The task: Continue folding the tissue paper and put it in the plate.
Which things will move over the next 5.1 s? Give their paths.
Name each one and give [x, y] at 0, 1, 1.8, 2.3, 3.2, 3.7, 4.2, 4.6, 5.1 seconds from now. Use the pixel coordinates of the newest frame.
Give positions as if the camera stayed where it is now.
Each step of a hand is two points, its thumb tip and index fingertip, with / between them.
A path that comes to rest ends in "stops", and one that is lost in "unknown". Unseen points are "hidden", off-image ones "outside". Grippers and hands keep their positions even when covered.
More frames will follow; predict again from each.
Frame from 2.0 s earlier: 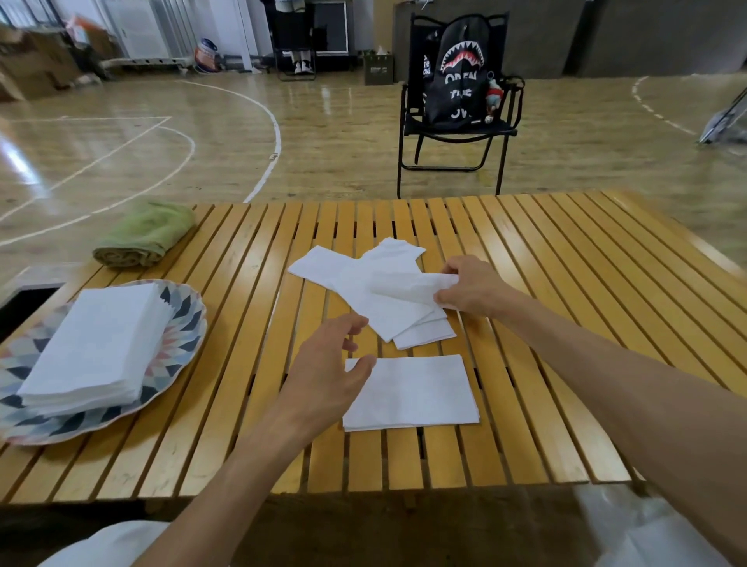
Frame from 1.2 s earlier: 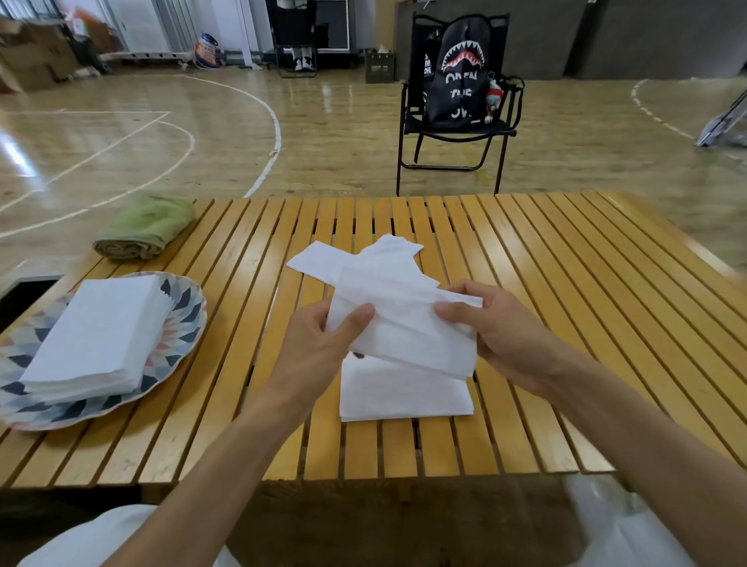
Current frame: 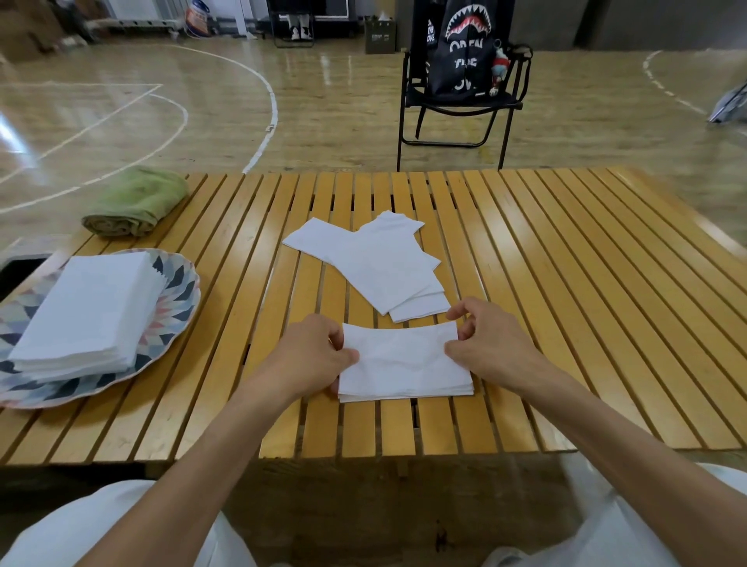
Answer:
white folded tissue: [381, 270] [381, 270] [371, 264] [422, 299] [379, 271] [399, 340] [396, 357] stops
left hand: [356, 348]/[347, 355] [368, 343]/[380, 344] [364, 319]/[366, 293] [370, 270]/[378, 272] [351, 277]/[359, 257] [351, 326]/[358, 332] [348, 341]/[345, 347] [360, 335]/[358, 309] [386, 364]/[397, 335]
right hand: [447, 343]/[446, 316] [377, 286]/[378, 276] [388, 254]/[392, 241] [446, 299]/[418, 273] [417, 293]/[401, 300] [438, 331]/[439, 345] [434, 350]/[452, 362] [432, 332]/[439, 312] [396, 296]/[396, 281]

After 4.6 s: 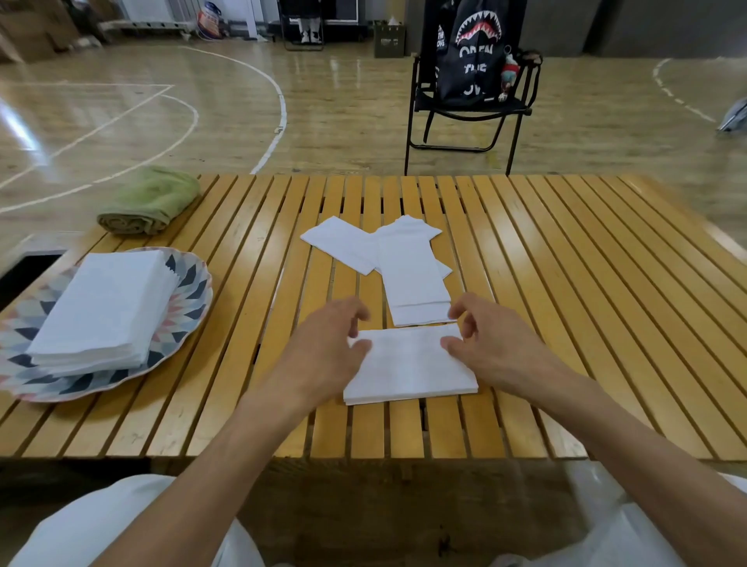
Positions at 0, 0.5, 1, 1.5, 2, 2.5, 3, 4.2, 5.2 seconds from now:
white folded tissue: [412, 269] [412, 269] [392, 270] [402, 273] [416, 314] [413, 348] [410, 356] [414, 361] hidden
white folded tissue: [420, 312] [420, 312] [420, 312] [420, 312] [420, 312] [420, 312] [420, 312] [403, 269] [425, 289]
left hand: [370, 337]/[368, 311] [396, 366]/[407, 337] [394, 364]/[403, 336] [382, 278]/[335, 253] [365, 290]/[373, 306] [363, 332]/[342, 357] [361, 341]/[343, 362] [366, 331]/[399, 316] [380, 287]/[383, 293]
right hand: [442, 336]/[449, 316] [406, 299]/[406, 284] [407, 277]/[414, 291] [466, 251]/[457, 247] [456, 311]/[453, 295] [446, 332]/[453, 320] [445, 341]/[449, 324] [381, 306]/[405, 291] [440, 290]/[436, 281]

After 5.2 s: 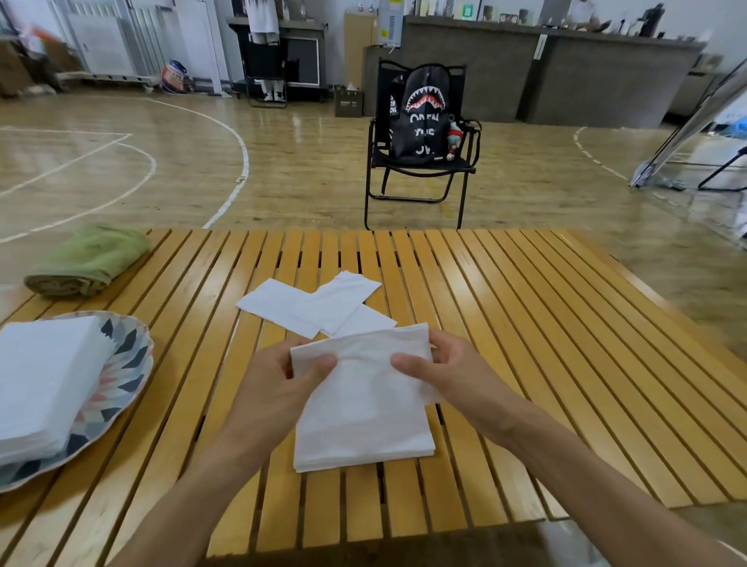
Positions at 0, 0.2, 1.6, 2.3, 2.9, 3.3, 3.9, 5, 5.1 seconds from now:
white folded tissue: [364, 374] [365, 387] [370, 424] [365, 415] [365, 415] [365, 415] [365, 415] hidden hidden
white folded tissue: [338, 300] [338, 300] [338, 300] [338, 300] [351, 287] [372, 295] [361, 376] [374, 413] [367, 416]
left hand: [333, 353]/[336, 358] [328, 356]/[339, 362] [345, 400]/[355, 376] [343, 322]/[341, 311] [327, 310]/[328, 311] [306, 290]/[315, 291] [306, 339]/[311, 345] [344, 393]/[351, 370] [353, 405]/[363, 381]
right hand: [392, 353]/[389, 343] [399, 362]/[389, 363] [390, 394]/[394, 371] [368, 398]/[356, 388] [369, 394]/[359, 384] [385, 351]/[406, 316] [404, 369]/[404, 402] [393, 395]/[404, 396] [376, 417]/[368, 385]

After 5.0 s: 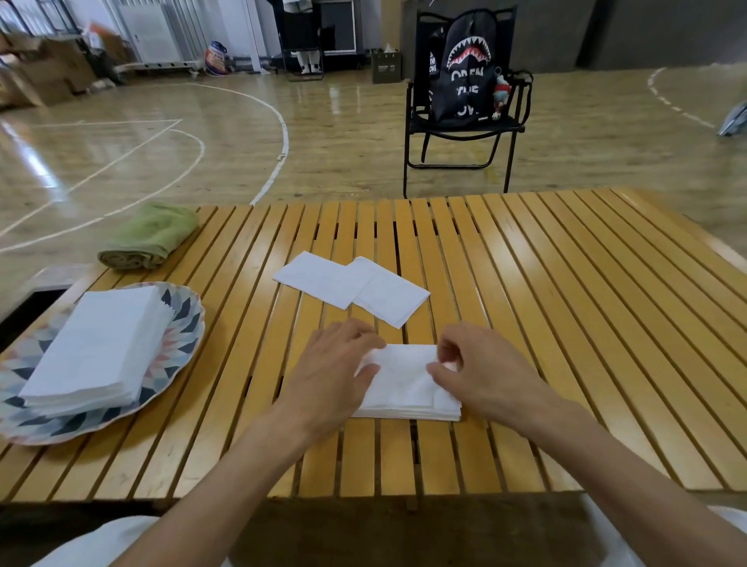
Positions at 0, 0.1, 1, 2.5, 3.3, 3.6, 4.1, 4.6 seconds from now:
white folded tissue: [321, 278] [321, 278] [323, 276] [409, 352] [401, 363] [398, 372] [399, 377] [389, 371]
left hand: [378, 359]/[385, 337] [387, 371]/[398, 348] [345, 311]/[345, 305] [332, 322]/[342, 330] [351, 339]/[354, 348] [351, 350]/[351, 360] [356, 362]/[354, 327] [373, 294]/[379, 277]
right hand: [426, 362]/[438, 363] [409, 382]/[402, 352] [411, 390]/[400, 351] [440, 307]/[418, 319] [441, 344]/[436, 340] [439, 350]/[441, 348] [432, 348]/[428, 326] [398, 371]/[387, 362]

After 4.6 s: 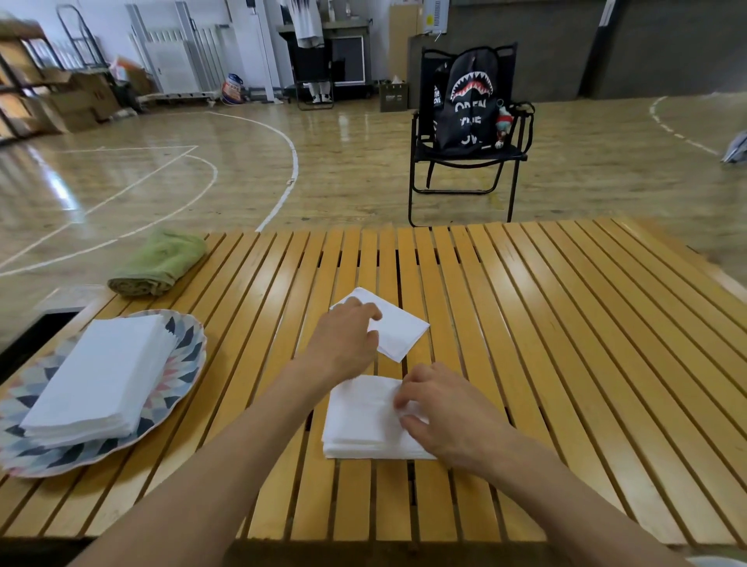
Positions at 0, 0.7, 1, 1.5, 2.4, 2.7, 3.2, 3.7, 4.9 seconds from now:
white folded tissue: [386, 324] [378, 347] [379, 339] [399, 351] [398, 400] [399, 405] hidden hidden hidden
stack of white folded tissues: [382, 420] [382, 420] [382, 420] [382, 420] [382, 420] [382, 420] [382, 420] [412, 458] [370, 390]
left hand: [373, 325]/[379, 308] [360, 322]/[363, 314] [364, 326]/[362, 323] [360, 309]/[353, 318] [351, 382]/[342, 374] [359, 388]/[341, 345] [400, 429]/[390, 374] [406, 442]/[402, 372] [378, 363]/[386, 333]
right hand: [396, 406]/[385, 396] [397, 406]/[389, 393] [411, 370]/[418, 337] [435, 331]/[429, 325] [435, 394]/[449, 378] [432, 387]/[447, 352] [401, 421]/[403, 366] [395, 451]/[402, 405] [378, 355]/[368, 343]

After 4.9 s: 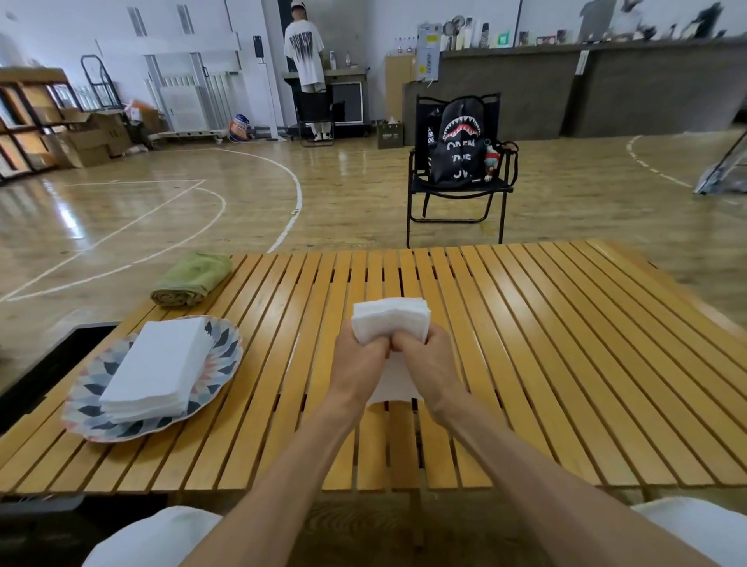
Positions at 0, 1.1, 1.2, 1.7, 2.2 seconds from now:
stack of white folded tissues: [391, 345] [322, 323] [284, 320] [149, 342] [149, 356]
left hand: [390, 346]/[396, 323] [318, 321]/[311, 307] [275, 315]/[271, 303] [134, 324]/[125, 316] [138, 329]/[140, 303]
right hand: [390, 339]/[382, 330] [334, 316]/[329, 308] [301, 312]/[294, 309] [167, 330]/[190, 323] [165, 322]/[184, 301]

